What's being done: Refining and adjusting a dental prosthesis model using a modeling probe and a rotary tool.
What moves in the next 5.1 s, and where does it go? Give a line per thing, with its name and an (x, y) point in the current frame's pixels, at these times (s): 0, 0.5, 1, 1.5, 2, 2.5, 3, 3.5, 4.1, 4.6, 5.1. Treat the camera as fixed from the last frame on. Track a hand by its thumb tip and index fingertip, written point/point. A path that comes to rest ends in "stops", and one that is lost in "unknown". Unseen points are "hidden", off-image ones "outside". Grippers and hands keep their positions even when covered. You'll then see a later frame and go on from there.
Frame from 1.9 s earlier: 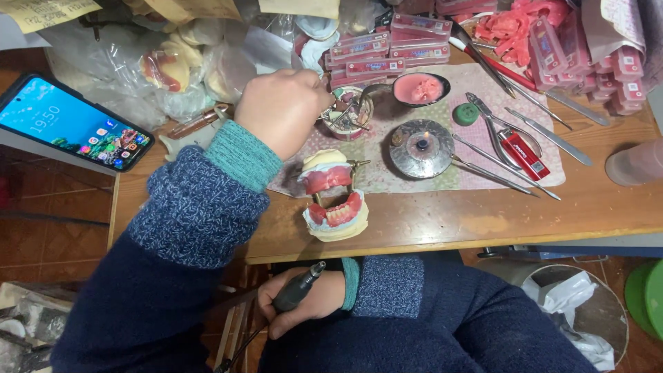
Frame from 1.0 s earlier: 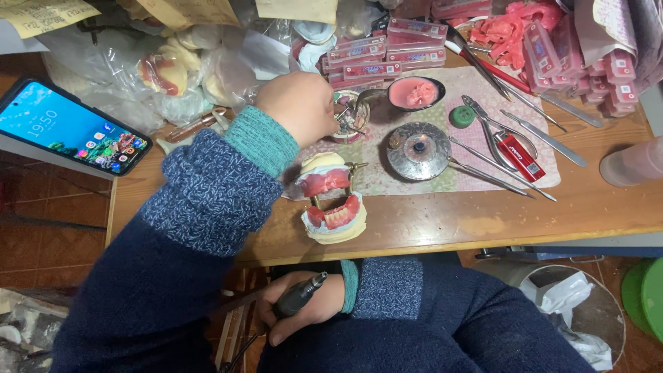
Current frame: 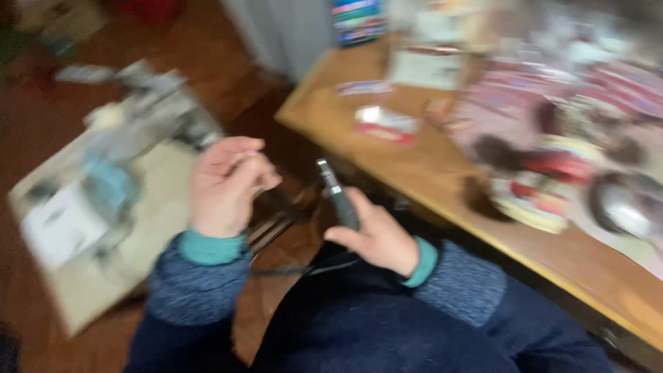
dark rotary handpiece: (339, 199) (275, 241) (283, 234) (303, 232) (329, 215) (338, 215) (361, 227) (379, 226) (383, 227) (382, 230) (384, 237)
pink-tipped grinding bur: (252, 156) (211, 227) (228, 226) (274, 190) (327, 173) (338, 176) (377, 197) (394, 201) (401, 202) (400, 207) (405, 215)
left hand: (255, 162)/(255, 145) (207, 221)/(201, 213) (223, 223)/(220, 215) (267, 230)/(252, 196) (203, 206)/(201, 220) (277, 206)/(272, 190) (370, 130)/(376, 120) (389, 128)/(383, 125) (380, 135)/(376, 127) (385, 133)/(385, 132) (383, 131)/(384, 125)
right hand: (326, 236)/(329, 195) (273, 264)/(263, 227) (281, 253)/(280, 227) (312, 214)/(296, 237) (313, 226)/(316, 219) (329, 213)/(321, 219) (344, 227)/(345, 230) (360, 227)/(360, 233) (364, 228)/(364, 231) (362, 230)/(364, 235) (361, 235)/(364, 245)

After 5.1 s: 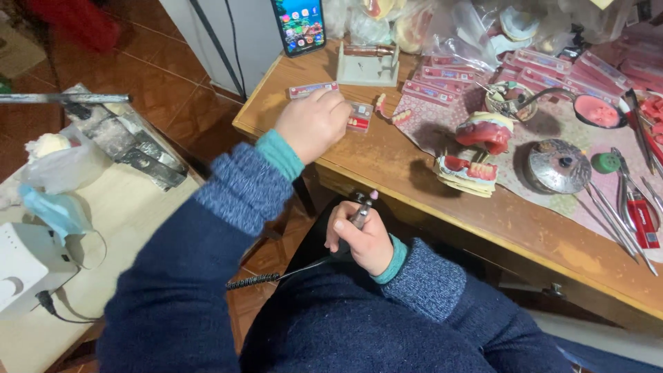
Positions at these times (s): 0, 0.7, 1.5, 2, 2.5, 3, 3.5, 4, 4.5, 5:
dark rotary handpiece: (357, 220) (320, 261) (211, 245) (208, 247) (221, 238) (230, 233) (203, 237) (198, 263) (197, 267) (201, 275)
pink-tipped grinding bur: (373, 196) (326, 220) (197, 224) (189, 232) (207, 218) (218, 203) (190, 223) (187, 261) (190, 263) (195, 262)
small artificial tooth: hidden hidden hidden hidden hidden hidden (144, 251) (176, 269) stops
blue face mask: (55, 211) (55, 211) (55, 211) (6, 212) (24, 219) stops
left hand: (341, 124)/(342, 119) (272, 289)/(272, 280) (154, 256)/(150, 254) (107, 215)/(108, 218) (110, 211)/(113, 212) (98, 247)/(91, 240) (148, 254)/(137, 253) (182, 271)/(170, 269) stops
right hand: (336, 221)/(340, 232) (296, 272)/(293, 271) (194, 261)/(180, 242) (196, 267)/(202, 263) (208, 259)/(194, 244) (213, 251)/(204, 240) (196, 244)/(185, 231) (177, 279)/(197, 266) (180, 278)/(203, 269) (182, 275)/(206, 265)

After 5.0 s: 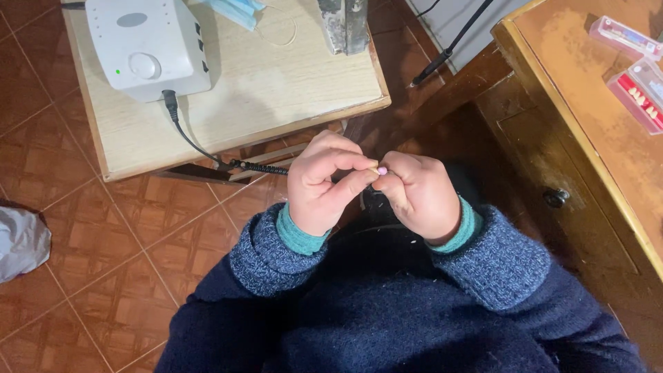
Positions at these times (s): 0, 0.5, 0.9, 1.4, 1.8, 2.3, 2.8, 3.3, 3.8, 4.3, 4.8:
dark rotary handpiece: (381, 189) (386, 178) (389, 174) (391, 173) (394, 175) (390, 180) (392, 179) stops
pink-tipped grinding bur: (382, 171) (382, 170) (382, 169) (382, 168) (383, 171) (385, 174) (386, 174) (386, 176) (384, 181) stops
small artificial tooth: (374, 170) (374, 169) (375, 168) (376, 168) (376, 170) (379, 174) (378, 173) (380, 177) stops
left hand: (375, 174)/(369, 162) (374, 173)/(369, 163) (374, 171)/(368, 164) (374, 170)/(368, 163) (375, 173)/(367, 165) (380, 177)/(372, 169) (380, 176)/(371, 169) (378, 181)/(373, 173) (376, 186)/(371, 176) (379, 196)/(369, 182) (378, 189)/(370, 177)
right hand: (369, 178)/(385, 179) (372, 175)/(387, 178) (370, 178)/(390, 176) (370, 176)/(395, 173) (372, 179)/(397, 175) (377, 180)/(380, 185) (377, 178)/(386, 183) (376, 184)/(392, 183) (372, 194)/(396, 179) (372, 199)/(398, 190) (371, 195)/(399, 185)

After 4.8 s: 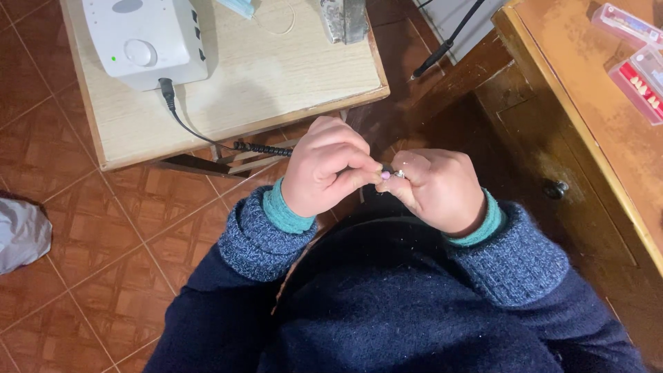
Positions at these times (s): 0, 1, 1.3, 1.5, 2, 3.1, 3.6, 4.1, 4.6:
right hand: (373, 187)/(401, 177) (378, 185)/(390, 185) (379, 179)/(387, 181) (380, 177)/(389, 182) (377, 186)/(397, 178) (377, 190)/(399, 182) (375, 187)/(400, 180) (378, 187)/(391, 184) (379, 182)/(390, 185)

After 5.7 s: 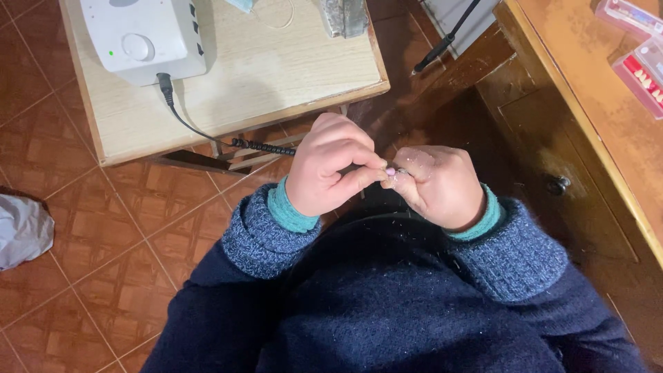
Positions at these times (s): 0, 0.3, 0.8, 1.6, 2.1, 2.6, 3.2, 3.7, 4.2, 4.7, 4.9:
dark rotary handpiece: (400, 171) (398, 173) (398, 174) (400, 171) (397, 173) (399, 171) (437, 177) (439, 167) stops
pink-tipped grinding bur: (391, 172) (389, 172) (389, 173) (391, 172) (389, 170) (389, 171) (454, 173) (472, 146) (463, 155) (455, 151) (456, 145)
small artificial tooth: (384, 170) (383, 174) (383, 174) (385, 172) (383, 173) (383, 170) (394, 170) (403, 169) (401, 164) stops
left hand: (384, 175)/(374, 166) (385, 183)/(373, 169) (384, 181)/(376, 172) (384, 180)/(375, 170) (387, 181)/(379, 167) (384, 176)/(376, 167) (390, 177)/(381, 172) (395, 177)/(398, 168) (395, 171)/(396, 163) stops
right hand: (378, 180)/(397, 173) (379, 181)/(391, 181) (378, 183)/(393, 183) (379, 181)/(394, 178) (380, 180)/(389, 183) (378, 180)/(392, 179) (398, 181)/(393, 162) (408, 168)/(408, 166) (407, 166)/(409, 163) (414, 156)/(416, 155) (411, 162)/(424, 157)

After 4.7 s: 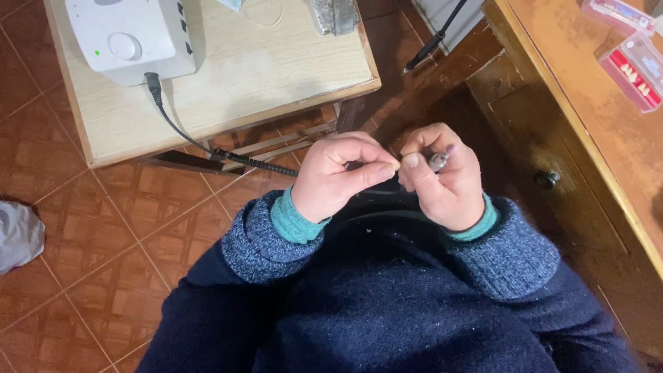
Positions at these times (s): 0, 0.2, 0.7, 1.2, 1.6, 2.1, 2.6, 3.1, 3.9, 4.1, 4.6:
dark rotary handpiece: (435, 165) (434, 169) (435, 162) (442, 161) (418, 169) (407, 168) (406, 169) (408, 166) (404, 166) (404, 167) (433, 164)
pink-tipped grinding bur: (450, 150) (450, 144) (452, 129) (459, 136) (416, 158) (399, 162) (397, 165) (396, 161) (397, 161) (397, 162) (448, 131)
left hand: (389, 172)/(392, 167) (388, 172)/(388, 165) (387, 166)/(393, 154) (391, 166)/(398, 153) (384, 161)/(389, 149) (387, 165)/(392, 151) stops
right hand: (409, 155)/(410, 154) (406, 162)/(418, 156) (397, 165)/(412, 161) (400, 165)/(415, 167) (391, 170)/(405, 169) (379, 176)/(390, 167) (380, 173)/(383, 168) (379, 173)/(390, 164) (378, 170)/(383, 163) (379, 168)/(382, 162) (397, 161)/(395, 159)

